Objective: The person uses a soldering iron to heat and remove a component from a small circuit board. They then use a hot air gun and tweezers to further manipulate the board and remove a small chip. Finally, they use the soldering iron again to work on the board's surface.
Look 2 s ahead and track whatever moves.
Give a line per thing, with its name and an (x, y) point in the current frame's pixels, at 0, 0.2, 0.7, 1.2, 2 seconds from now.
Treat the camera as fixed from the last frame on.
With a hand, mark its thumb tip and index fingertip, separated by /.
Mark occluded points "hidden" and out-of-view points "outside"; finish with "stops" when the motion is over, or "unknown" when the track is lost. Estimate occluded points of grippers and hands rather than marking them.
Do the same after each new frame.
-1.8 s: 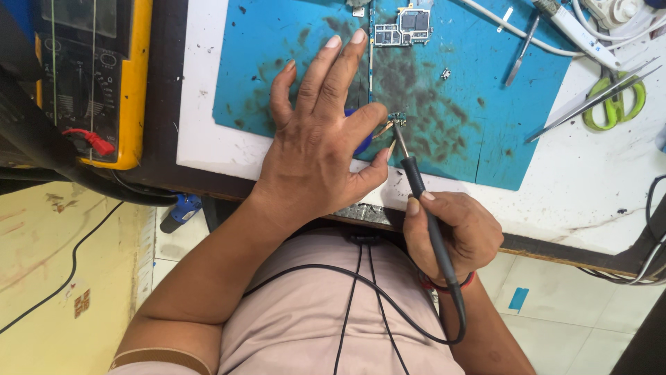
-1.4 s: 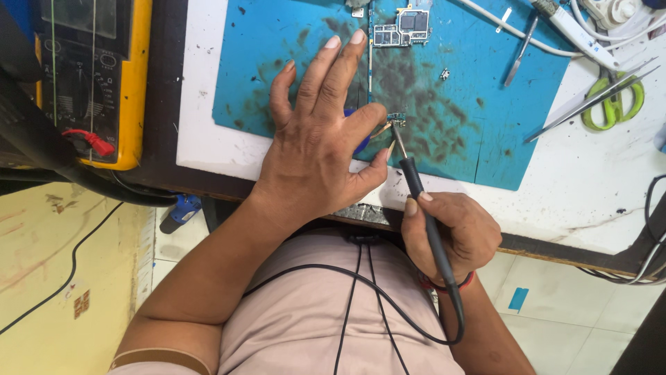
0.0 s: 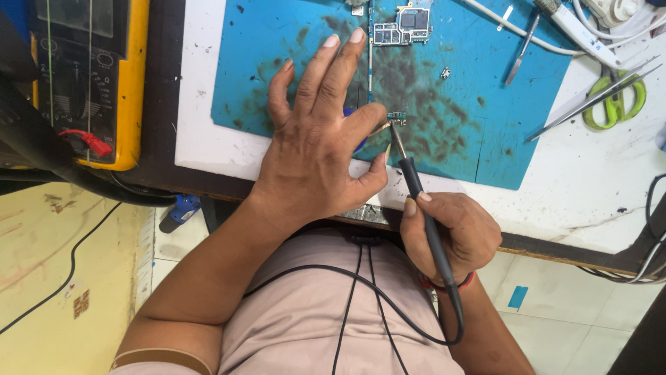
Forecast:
black soldering iron: (425, 207) (425, 209) (423, 208) (423, 210) (464, 206)
blue spool of desoldering wick: (352, 129) (351, 129) (348, 129) (348, 129) (315, 128)
right hand: (415, 197)/(424, 199) (416, 199)/(425, 199) (414, 198)/(423, 199) (415, 200)/(427, 202) (455, 198)/(472, 191)

